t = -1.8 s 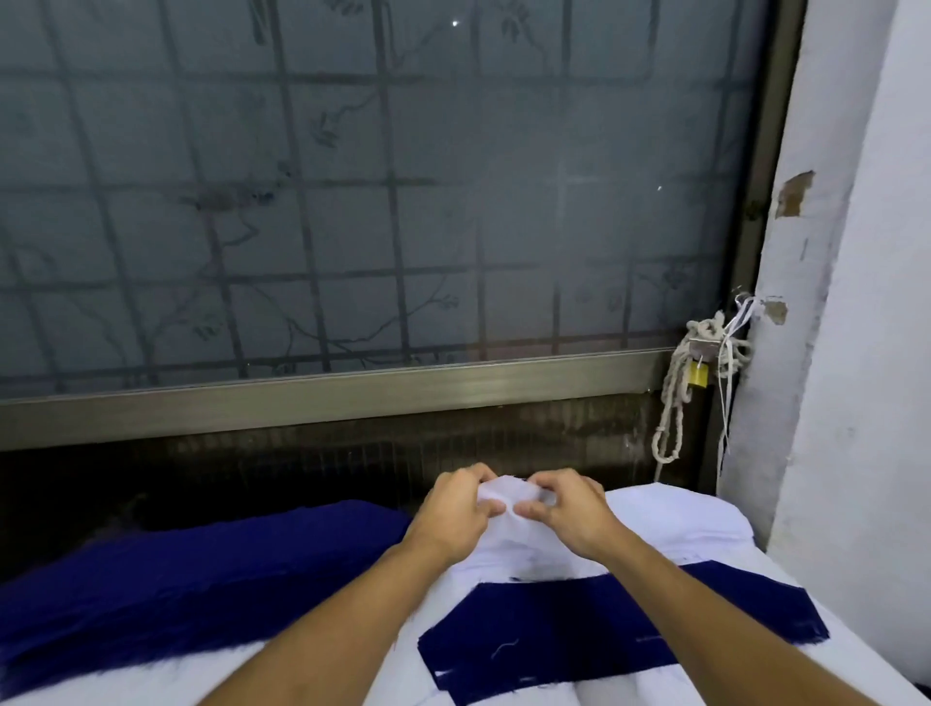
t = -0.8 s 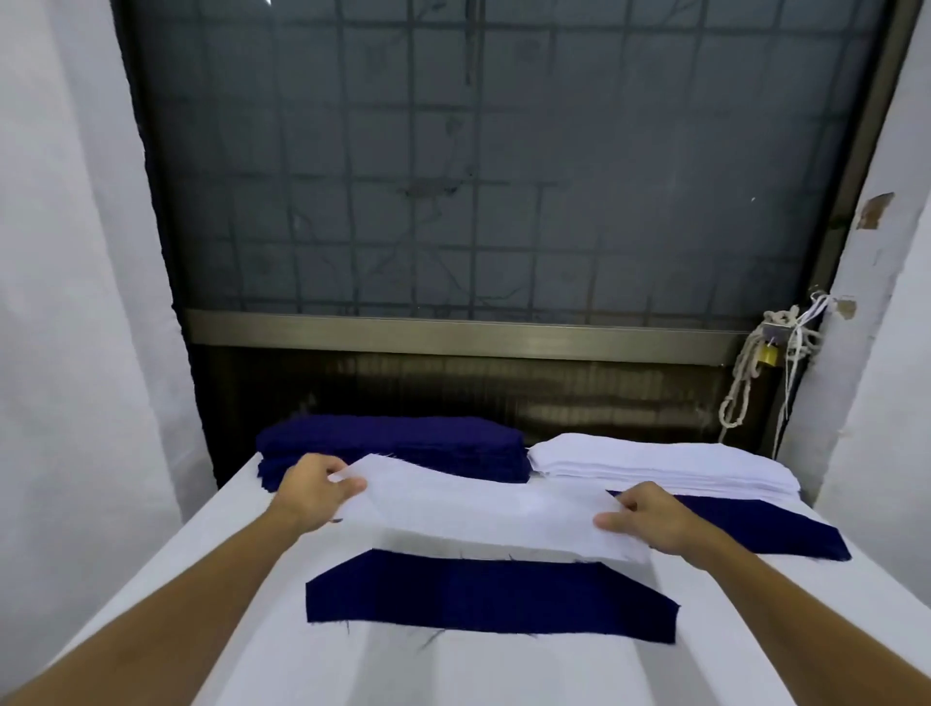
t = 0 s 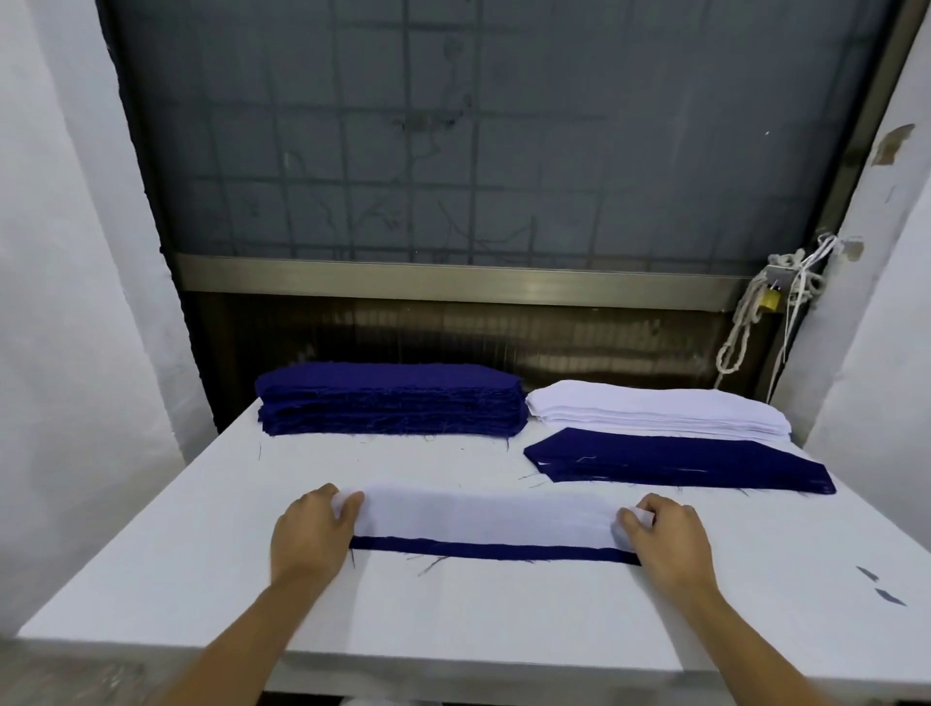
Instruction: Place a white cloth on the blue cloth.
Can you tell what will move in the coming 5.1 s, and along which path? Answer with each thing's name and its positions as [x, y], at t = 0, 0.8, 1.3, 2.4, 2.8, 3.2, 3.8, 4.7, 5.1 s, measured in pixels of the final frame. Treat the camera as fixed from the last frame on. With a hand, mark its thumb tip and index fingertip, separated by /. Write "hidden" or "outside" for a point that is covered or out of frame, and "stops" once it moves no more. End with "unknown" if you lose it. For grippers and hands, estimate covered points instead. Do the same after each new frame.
white cloth piece: [658, 402] [658, 402] [658, 402] [658, 402] [658, 402] [666, 396] [624, 394] [500, 476] [489, 527]
left hand: [353, 489]/[334, 525] [341, 492]/[331, 514] [339, 509]/[331, 484] [579, 392]/[567, 393] [584, 392]/[580, 391] [596, 392]/[596, 380] [550, 359]/[549, 358] [374, 448]/[360, 466] [361, 496]/[340, 520]
right hand: [631, 514]/[640, 537] [638, 516]/[649, 529] [651, 520]/[637, 507] [620, 395]/[622, 392] [606, 396]/[612, 380] [597, 387]/[598, 372] [637, 388]/[640, 384] [623, 472]/[634, 499] [623, 518]/[644, 546]

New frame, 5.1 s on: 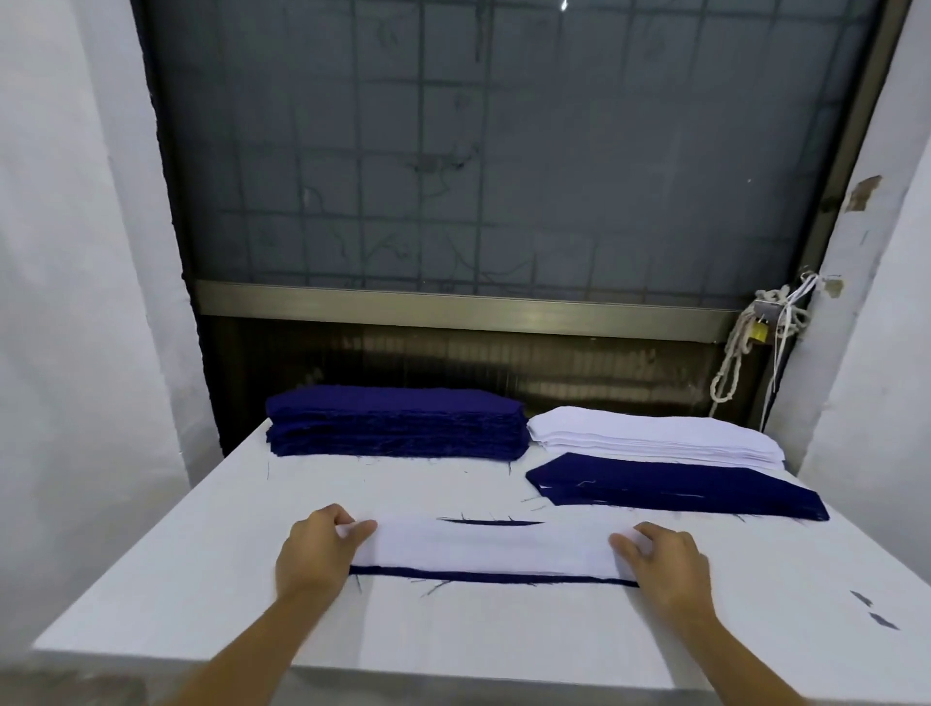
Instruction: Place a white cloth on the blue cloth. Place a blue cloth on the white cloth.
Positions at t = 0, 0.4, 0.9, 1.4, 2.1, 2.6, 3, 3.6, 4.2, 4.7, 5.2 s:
white cloth piece: [492, 549] [491, 549] [492, 549] [488, 549] [395, 474] stops
dark blue cloth piece: [396, 400] [396, 400] [396, 400] [396, 400] [396, 400] [396, 400] [396, 400] [396, 400] [398, 400] [385, 377] [394, 374]
left hand: [368, 515]/[347, 539] [358, 515]/[344, 526] [349, 518]/[340, 521] [351, 536]/[362, 523] [361, 434]/[362, 437] [320, 387]/[312, 388] [318, 392]/[315, 397] [324, 390]/[323, 392] [332, 399]/[338, 364] [360, 360]/[367, 350] [303, 314]/[302, 309]
right hand: [622, 541]/[644, 568] [639, 545]/[630, 552] [648, 546]/[634, 538] [634, 548]/[616, 550] [555, 463]/[547, 461] [480, 393]/[477, 393] [471, 394]/[471, 393] [470, 398]/[470, 394] [445, 401]/[442, 391] [370, 377]/[370, 371] [460, 393]/[463, 395]

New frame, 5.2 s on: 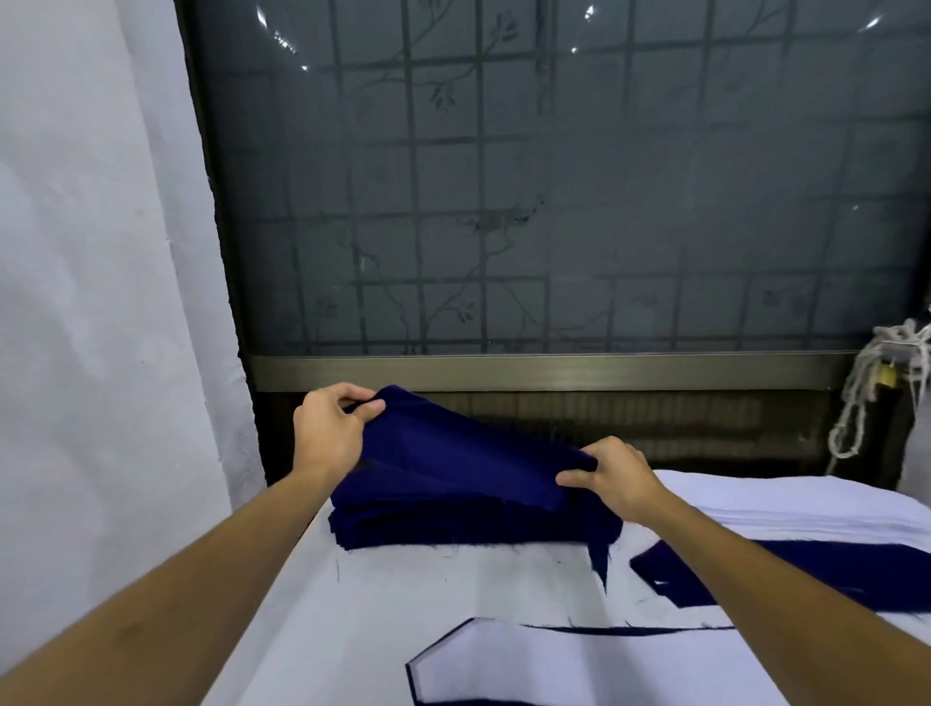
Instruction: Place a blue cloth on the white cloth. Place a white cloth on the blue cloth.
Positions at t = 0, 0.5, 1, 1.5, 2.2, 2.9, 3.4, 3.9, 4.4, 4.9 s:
dark blue cloth piece: [477, 459] [541, 548] [603, 656] [626, 667] [617, 668] [620, 665] [741, 574] [784, 578] [781, 584] [765, 580]
left hand: [377, 399]/[375, 394] [396, 515]/[389, 512] [446, 592]/[443, 596] [467, 615]/[450, 646] [469, 639]/[448, 635] [449, 627]/[449, 660] [593, 527]/[592, 554] [649, 531]/[651, 555] [648, 548]/[650, 566] [651, 557]/[654, 546]
right hand: [555, 478]/[559, 479] [696, 595]/[701, 593] [809, 665]/[757, 619] [834, 663]/[804, 653] [818, 664]/[820, 645] [827, 666]/[828, 677] outside outside outside outside

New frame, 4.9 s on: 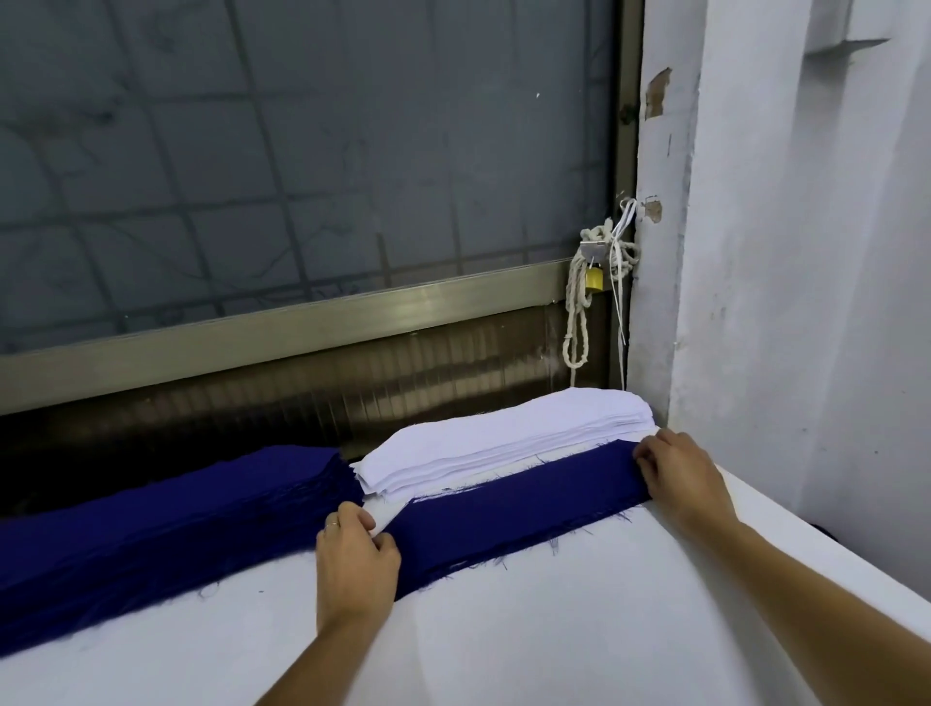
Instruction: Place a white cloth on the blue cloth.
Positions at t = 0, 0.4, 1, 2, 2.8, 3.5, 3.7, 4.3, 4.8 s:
dark blue cloth piece: [521, 509] [554, 490] stops
dark blue cloth piece: [160, 502] [160, 502] [160, 502] [125, 514] [68, 502] [286, 668] [317, 692] [313, 692] [434, 627]
left hand: [378, 540]/[376, 527] [229, 488]/[228, 479] outside outside outside outside outside outside [264, 506]/[254, 516]
right hand: [660, 456]/[646, 457] [499, 444]/[490, 441] [244, 465]/[249, 464] [90, 516]/[71, 484] [173, 497]/[176, 508] [433, 626]/[445, 646] [479, 630]/[501, 651] [510, 615]/[503, 624] [502, 492]/[500, 486]

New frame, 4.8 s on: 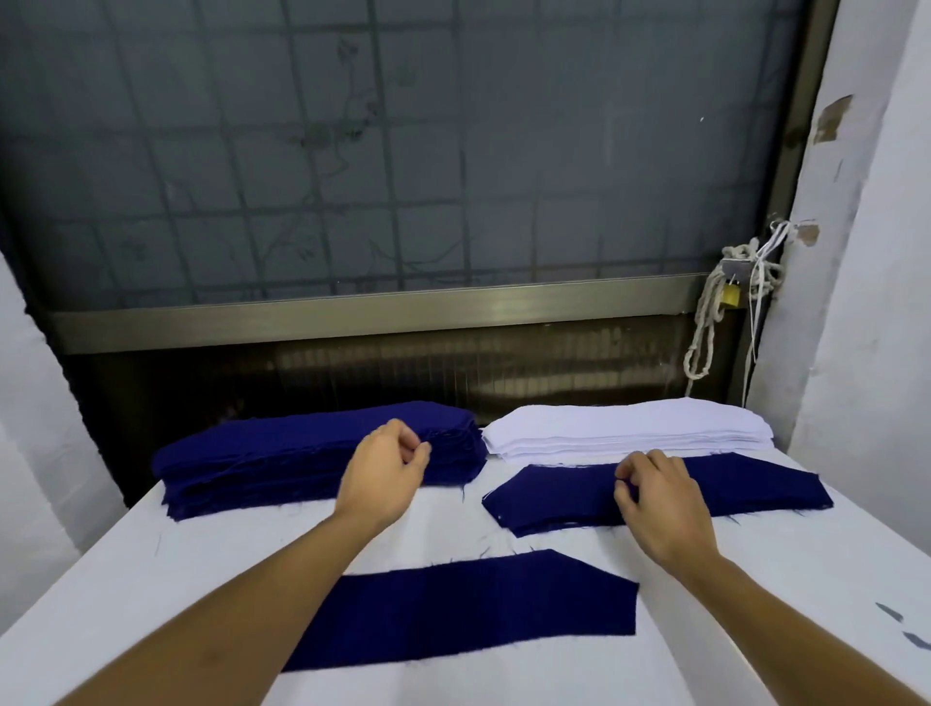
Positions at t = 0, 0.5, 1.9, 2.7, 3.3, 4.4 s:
white cloth piece: [628, 422] [628, 422] [618, 427] [553, 424] [437, 547] [435, 594]
left hand: [433, 439]/[426, 445] [523, 412]/[512, 421] [572, 437]/[563, 406] [499, 411]/[489, 413] [287, 540]/[243, 565] [252, 599]/[231, 627]
right hand: [621, 471]/[619, 466] [606, 417]/[606, 419] [593, 426]/[599, 392] [563, 435]/[585, 409] [524, 579]/[571, 574] [582, 565]/[605, 589]

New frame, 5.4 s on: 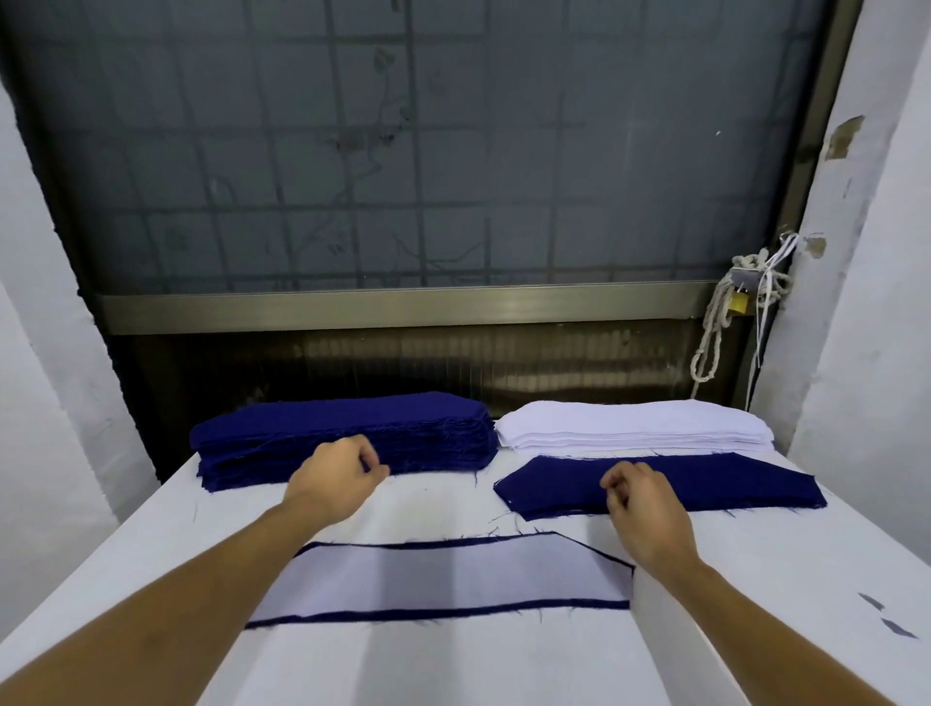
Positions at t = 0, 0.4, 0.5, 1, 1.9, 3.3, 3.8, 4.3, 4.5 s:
white cloth piece: [636, 419] [636, 419] [636, 419] [636, 419] [644, 417] [630, 412] [593, 394] [522, 392] [484, 428]
left hand: [392, 461]/[382, 465] [519, 407]/[514, 416] [536, 408]/[531, 413] [548, 416]/[538, 416] [572, 413]/[570, 380] [543, 384]/[538, 388] [514, 345]/[513, 356] [405, 347]/[404, 359] [351, 389]/[350, 411]
right hand: [615, 486]/[604, 482] [611, 423]/[608, 423] [604, 419]/[603, 417] [590, 413]/[594, 415] [588, 418]/[586, 387] [573, 407]/[569, 384] [607, 395]/[616, 411] [627, 426]/[626, 451] [601, 468]/[603, 482]

